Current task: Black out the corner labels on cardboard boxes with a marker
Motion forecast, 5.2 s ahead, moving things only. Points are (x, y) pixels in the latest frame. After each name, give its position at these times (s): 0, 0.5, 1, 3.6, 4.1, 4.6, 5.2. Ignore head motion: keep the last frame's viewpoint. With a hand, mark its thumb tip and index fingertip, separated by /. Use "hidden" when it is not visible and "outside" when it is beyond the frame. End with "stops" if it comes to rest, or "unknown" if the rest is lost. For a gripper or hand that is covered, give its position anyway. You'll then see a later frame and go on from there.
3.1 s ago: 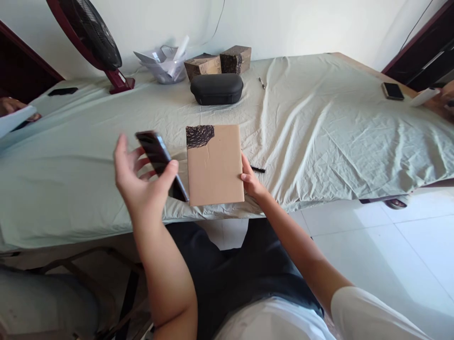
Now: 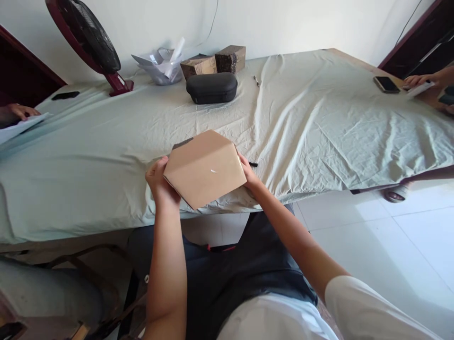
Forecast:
cardboard box with blacked-out corner: (206, 169) (203, 162) (207, 150) (215, 159) (196, 159) (201, 153) (205, 154)
black marker: (253, 164) (253, 164) (253, 164) hidden (238, 160) (232, 148) (265, 137)
right hand: (230, 160)/(226, 158) (226, 163)/(227, 158) (234, 158)/(232, 141) (223, 173)/(233, 148) (233, 160)/(231, 152) (231, 150)/(232, 149) (254, 136)/(248, 132)

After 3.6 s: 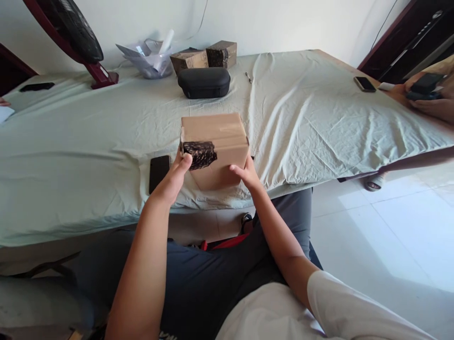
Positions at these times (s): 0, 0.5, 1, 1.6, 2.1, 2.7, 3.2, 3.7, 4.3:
cardboard box with blacked-out corner: (214, 150) (194, 151) (199, 145) (204, 146) (202, 151) (206, 152) (207, 151) (204, 149) (192, 145)
black marker: hidden (235, 154) (229, 142) (260, 127) (210, 134) (207, 139) (207, 138) (255, 153) (235, 146)
left hand: (194, 154)/(199, 143) (188, 157)/(177, 146) (191, 140)/(185, 136) (191, 135)/(193, 137) (189, 139)/(185, 133) (192, 138)/(187, 132) (192, 138)/(185, 131) (189, 137)/(186, 129) (178, 133)/(172, 126)
right hand: (223, 164)/(230, 140) (230, 153)/(227, 146) (228, 143)/(228, 143) (253, 126)/(246, 123) (195, 128)/(194, 126) (201, 138)/(196, 134) (198, 137)/(193, 133) (252, 147)/(252, 143) (238, 150)/(235, 145)

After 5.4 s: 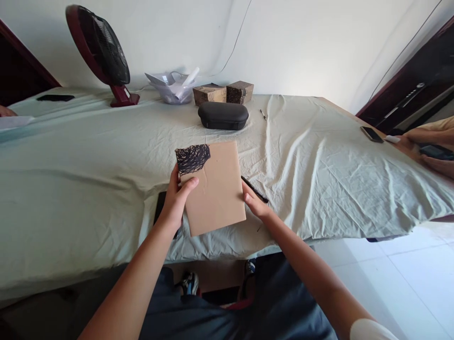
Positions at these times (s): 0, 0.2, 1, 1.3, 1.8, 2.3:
cardboard box with blacked-out corner: (212, 187) (212, 187) (223, 172) (222, 172) (220, 174) (218, 174)
black smartphone: (162, 212) (162, 212) (172, 204) (184, 188) (196, 167) (166, 199)
left hand: (199, 178)/(187, 162) (196, 175)/(188, 160) (181, 189)/(162, 177) (193, 182)/(162, 148) (208, 162)/(182, 113) (179, 184)/(151, 163)
right hand: (244, 196)/(226, 175) (235, 206)/(229, 173) (235, 198)/(246, 166) (234, 199)/(243, 166) stops

